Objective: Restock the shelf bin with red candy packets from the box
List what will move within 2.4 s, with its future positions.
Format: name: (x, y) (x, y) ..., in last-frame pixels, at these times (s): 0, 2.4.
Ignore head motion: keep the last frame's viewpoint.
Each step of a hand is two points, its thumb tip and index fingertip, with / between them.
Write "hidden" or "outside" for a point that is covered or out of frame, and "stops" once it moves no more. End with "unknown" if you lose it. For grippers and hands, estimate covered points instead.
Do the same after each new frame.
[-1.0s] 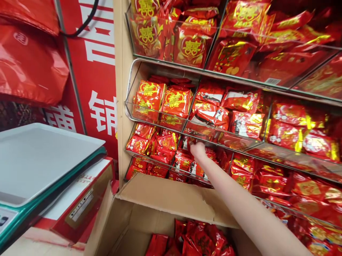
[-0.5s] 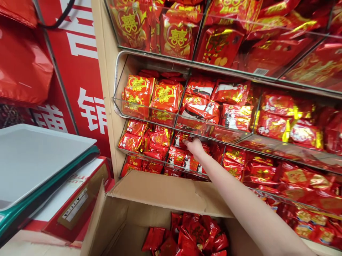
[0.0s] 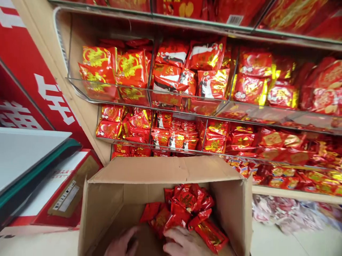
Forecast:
left hand: (133, 240)/(140, 229) (145, 217)/(153, 216)
right hand: outside/(160, 251) (180, 210)/(175, 209)

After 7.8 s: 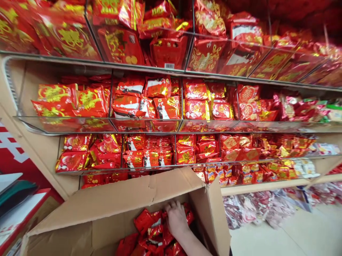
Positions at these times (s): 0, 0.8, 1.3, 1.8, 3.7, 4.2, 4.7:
open cardboard box: (134, 224) (134, 224) (134, 224) (134, 224) (129, 239) (130, 242) (127, 232)
stack of red bride-and-groom candy packets: (165, 215) (156, 239) outside outside hidden hidden hidden
right hand: (171, 214)/(165, 209) (164, 246)/(165, 239) outside/(161, 255) outside/(148, 248) unknown

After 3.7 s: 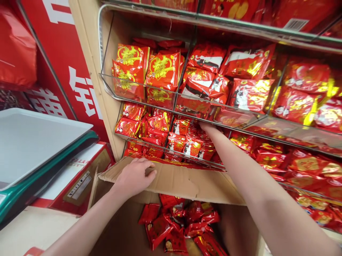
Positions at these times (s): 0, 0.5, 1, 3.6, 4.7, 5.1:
open cardboard box: (174, 213) (172, 215) (170, 205) (173, 198) (174, 224) (172, 227)
red bride-and-groom candy packet: hidden hidden hidden hidden (183, 208) (203, 216)
left hand: (154, 170)/(154, 168) (156, 169)/(154, 167) (155, 169)/(154, 167) (148, 165)/(148, 163) (151, 168)/(149, 166) (151, 167)/(149, 165)

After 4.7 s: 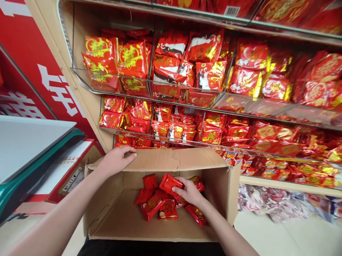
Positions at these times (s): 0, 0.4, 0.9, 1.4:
open cardboard box: (159, 193) (157, 196) (152, 191) (159, 184)
red bride-and-groom candy packet: (170, 185) (186, 187) (191, 202) (189, 191)
left hand: (137, 154)/(135, 153) (137, 153)/(136, 153) (137, 152)/(136, 151) (134, 150)/(133, 145)
right hand: (174, 188)/(171, 180) (189, 188)/(190, 186) (202, 207)/(195, 206) (190, 198)/(195, 191)

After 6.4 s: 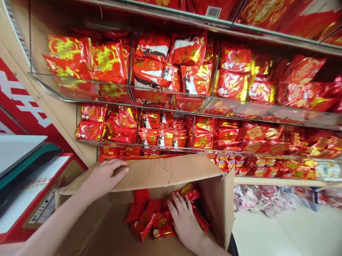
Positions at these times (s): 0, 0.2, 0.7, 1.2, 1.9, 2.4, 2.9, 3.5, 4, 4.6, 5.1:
open cardboard box: (147, 210) (147, 211) (146, 213) (151, 219) stops
bunch of red and gold candy packets: (176, 201) (175, 206) (187, 210) (171, 236) (173, 221) (172, 221) (172, 221) (171, 219) (170, 228) (169, 224) (158, 235)
left hand: (129, 169)/(128, 167) (128, 170)/(128, 167) (128, 168)/(128, 164) (159, 241)/(157, 215) (168, 225)/(161, 203) unknown
right hand: (173, 221)/(167, 204) (178, 221)/(174, 195) (192, 203)/(189, 199) (181, 225)/(177, 214) (188, 232)/(193, 212) unknown

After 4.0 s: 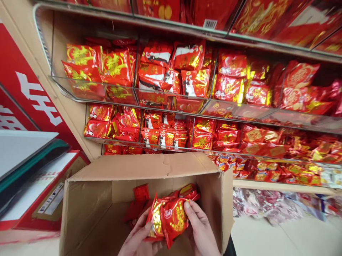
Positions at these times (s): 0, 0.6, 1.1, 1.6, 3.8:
bunch of red and gold candy packets: (167, 218) (167, 215) (157, 224) (166, 215) (166, 207)
left hand: (150, 219)/(155, 206) (159, 229)/(153, 205) (154, 226)/(145, 218) unknown
right hand: (186, 202)/(184, 200) (183, 210)/(184, 216) (172, 224)/(175, 209) (181, 215)/(183, 202) (172, 226)/(178, 186)

